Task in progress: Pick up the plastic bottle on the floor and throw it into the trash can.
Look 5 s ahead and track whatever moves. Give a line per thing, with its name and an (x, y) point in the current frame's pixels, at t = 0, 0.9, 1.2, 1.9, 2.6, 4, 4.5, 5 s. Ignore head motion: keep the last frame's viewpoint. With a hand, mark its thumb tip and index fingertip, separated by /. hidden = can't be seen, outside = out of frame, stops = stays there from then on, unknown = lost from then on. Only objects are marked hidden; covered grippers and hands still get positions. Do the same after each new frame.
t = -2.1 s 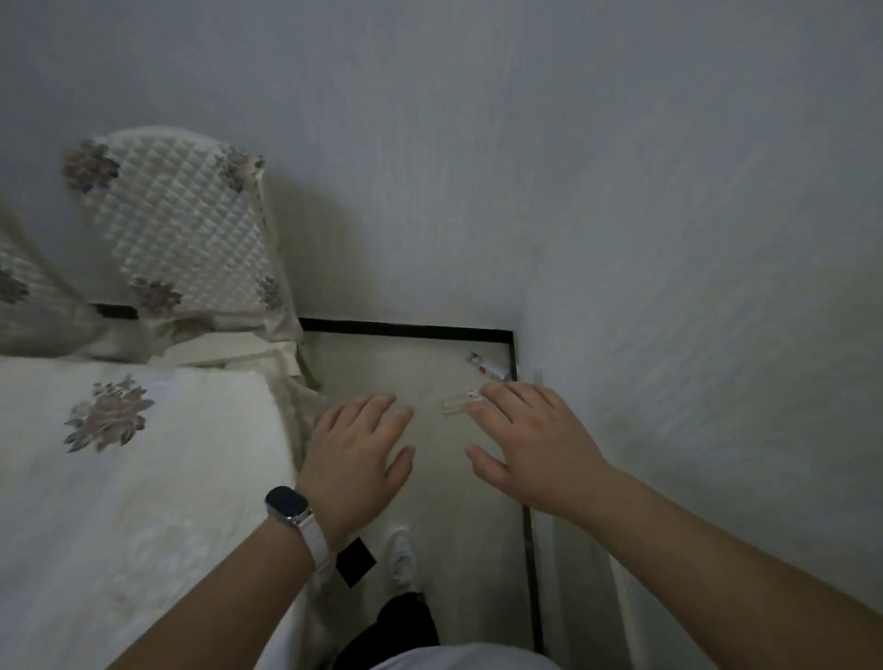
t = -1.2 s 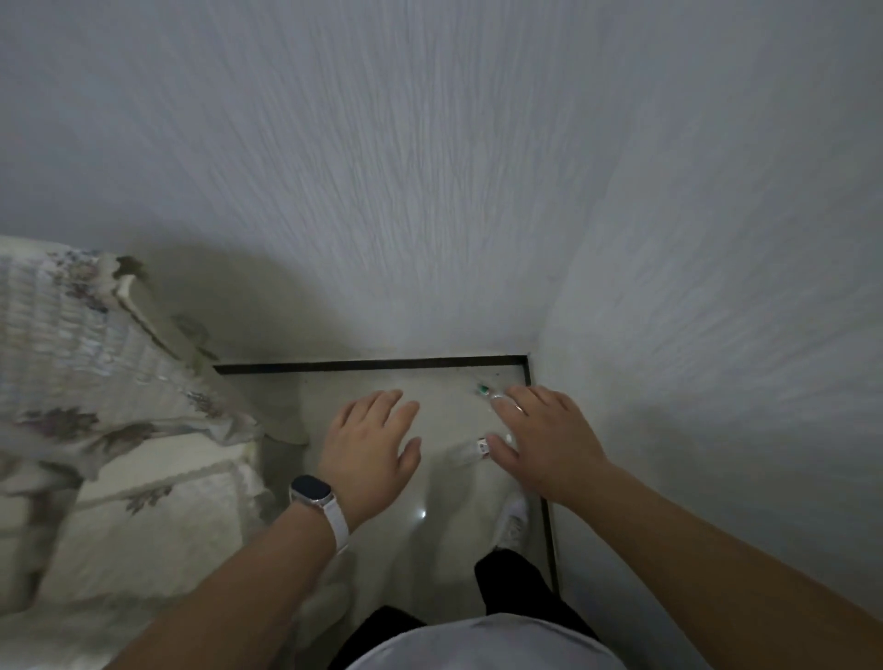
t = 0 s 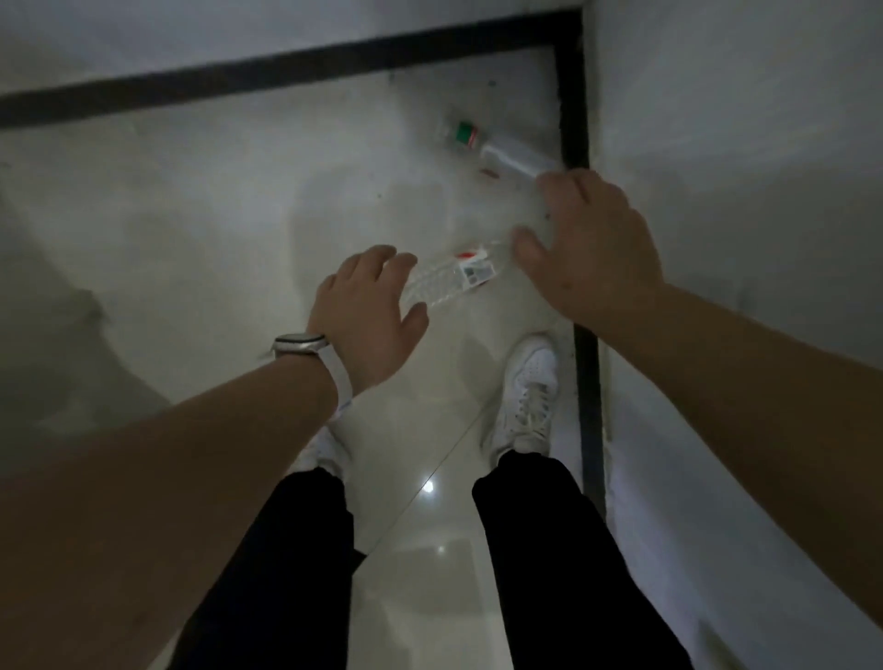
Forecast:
clear plastic water bottle with red and white label: (455, 276) (456, 271) (406, 270) hidden hidden hidden hidden hidden
clear bottle with green neck label: (510, 156) (499, 170) (490, 171) hidden hidden hidden hidden hidden
left hand: (419, 306)/(405, 258) (457, 294)/(438, 258) (420, 295)/(389, 273) unknown
right hand: (521, 229)/(548, 185) (482, 189)/(511, 159) (470, 188)/(505, 159) unknown

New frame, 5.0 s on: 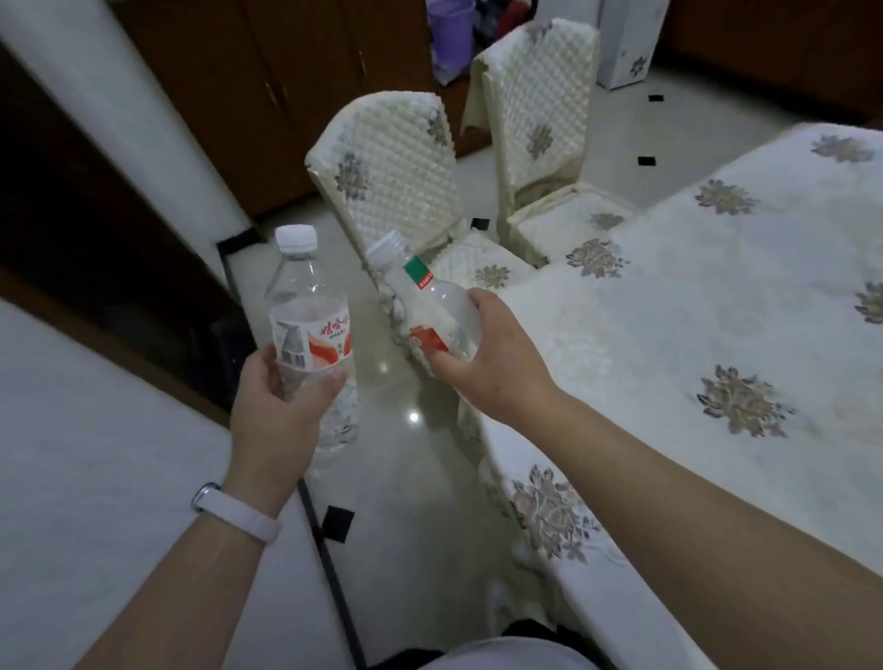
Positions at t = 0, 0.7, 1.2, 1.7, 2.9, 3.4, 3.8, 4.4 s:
clear plastic water bottle with red and white label: (312, 341) (147, 221) (172, 160) (184, 90) (224, 28) outside outside outside
clear bottle with green neck label: (439, 316) (224, 186) (244, 142) (250, 78) (257, 21) outside outside outside
left hand: (339, 370)/(298, 340) (170, 235)/(140, 218) (190, 170)/(168, 160) (201, 103)/(180, 91) (230, 36)/(222, 29) outside outside outside
right hand: (417, 337)/(450, 312) (209, 205)/(235, 171) (231, 152)/(253, 137) (241, 89)/(252, 72) (251, 28)/(260, 17) outside outside outside

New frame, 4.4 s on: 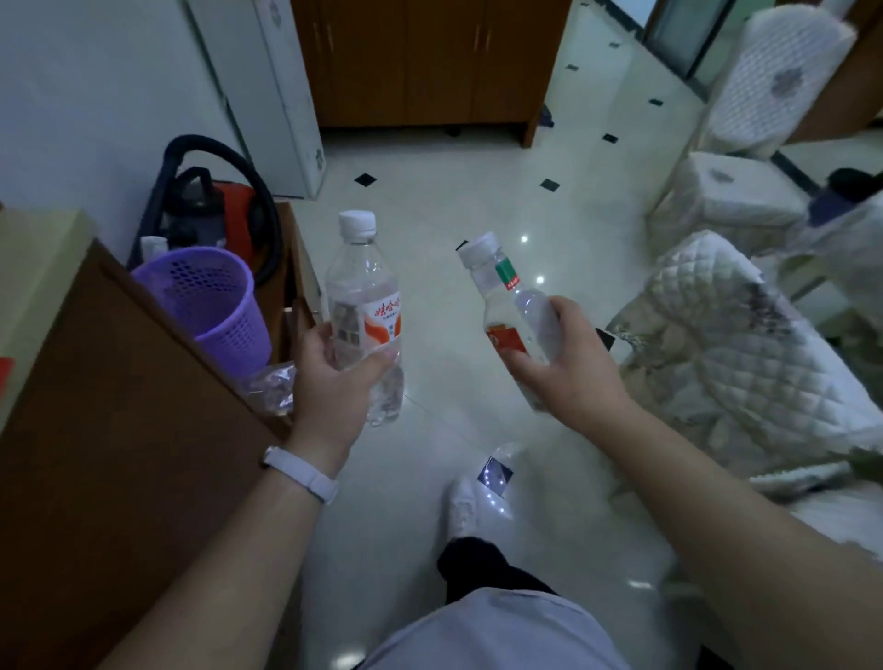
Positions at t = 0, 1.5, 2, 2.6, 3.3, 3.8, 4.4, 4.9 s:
clear plastic water bottle with red and white label: (366, 321) (492, 35) (569, 8) (596, 2) outside outside outside outside
clear bottle with green neck label: (520, 322) (541, 32) (613, 16) (638, 16) outside outside outside outside
left hand: (392, 351)/(357, 323) (497, 45)/(489, 34) (571, 20)/(567, 4) (598, 11)/(593, 2) outside outside outside outside
right hand: (501, 337)/(532, 314) (531, 33)/(551, 35) (604, 16)/(619, 18) (628, 13)/(646, 19) outside outside outside outside

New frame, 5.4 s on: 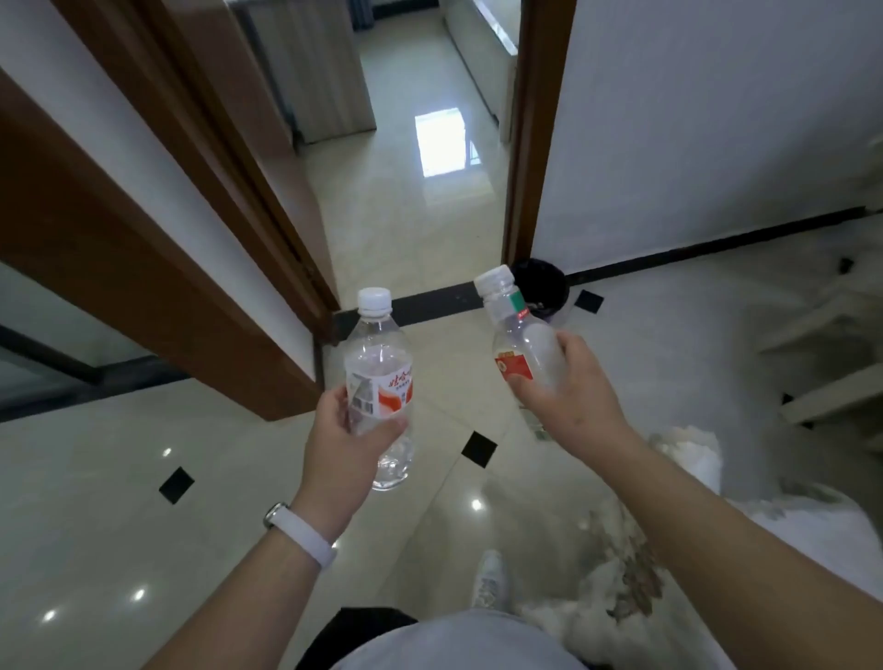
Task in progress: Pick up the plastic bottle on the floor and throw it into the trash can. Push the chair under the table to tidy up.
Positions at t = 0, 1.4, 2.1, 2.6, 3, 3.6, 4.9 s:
clear plastic water bottle with red and white label: (378, 391) (544, 126) (562, 198) (545, 263) (532, 278) hidden hidden
clear bottle with green neck label: (527, 352) (621, 143) (605, 209) (567, 270) (550, 280) hidden hidden
left hand: (406, 419)/(371, 384) (549, 140)/(539, 124) (565, 206)/(557, 201) (546, 274)/(541, 264) (538, 276)/(533, 272) (588, 208)/(593, 208) (880, 47)/outside
right hand: (504, 370)/(538, 340) (607, 144)/(628, 148) (593, 208)/(607, 213) (559, 266)/(572, 273) (547, 280)/(560, 284) (604, 213)/(611, 228) outside

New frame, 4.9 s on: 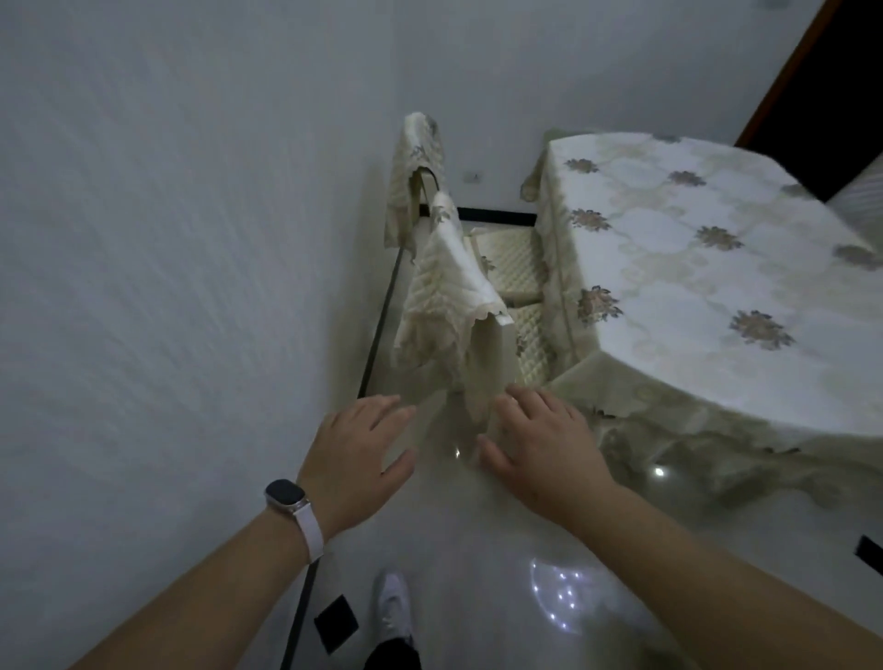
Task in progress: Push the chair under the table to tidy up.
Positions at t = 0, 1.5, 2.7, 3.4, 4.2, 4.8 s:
dining chair with quilted floral cover: (462, 318) (454, 231) (492, 227) (544, 220) (542, 217) (522, 229)
left hand: (411, 451)/(406, 416) (448, 238)/(452, 227) (502, 206)/(507, 200) (555, 180)/(557, 179) (544, 167)/(553, 167) (521, 178)/(533, 178)
right hand: (485, 441)/(501, 414) (450, 262)/(467, 254) (507, 216)/(520, 216) (557, 191)/(576, 204) (561, 188)/(577, 198) (527, 200)/(539, 206)

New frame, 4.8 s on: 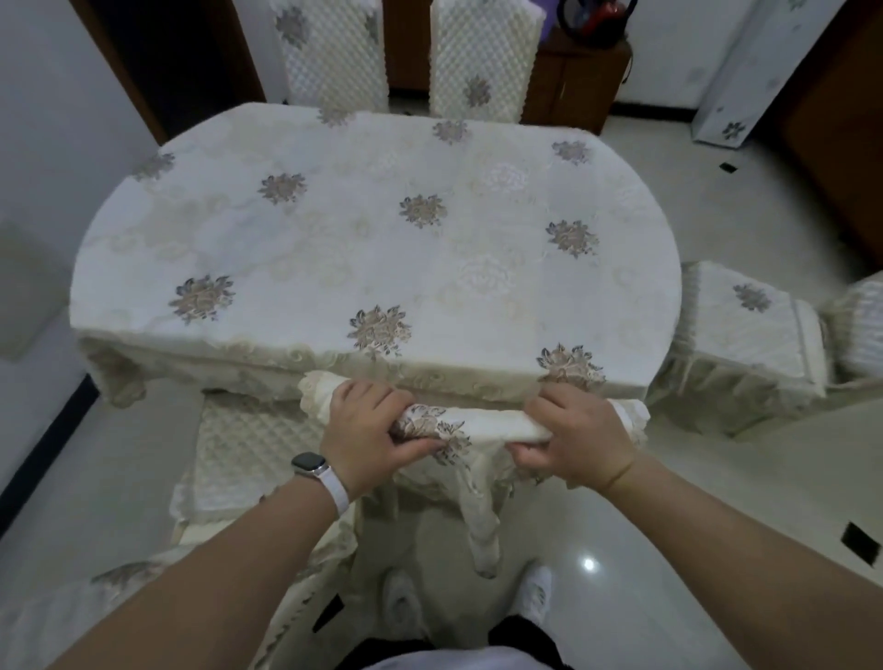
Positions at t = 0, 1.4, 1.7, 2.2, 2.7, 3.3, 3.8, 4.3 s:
dining chair with quilted floral cover: (469, 449) (479, 422) (435, 401) stops
dining chair with quilted floral cover: (186, 573) (186, 573) (186, 573) (186, 573) (186, 573) (85, 666) (71, 661) (118, 565)
left hand: (442, 438)/(411, 408) (450, 398)/(434, 370) (439, 407)/(420, 380) (331, 577)/(280, 554) outside outside outside (45, 615)/outside
right hand: (518, 437)/(537, 419) (515, 410)/(514, 381) (495, 413)/(482, 373) (417, 503)/(383, 462) (274, 640)/(230, 597) outside outside (172, 600)/(127, 569)

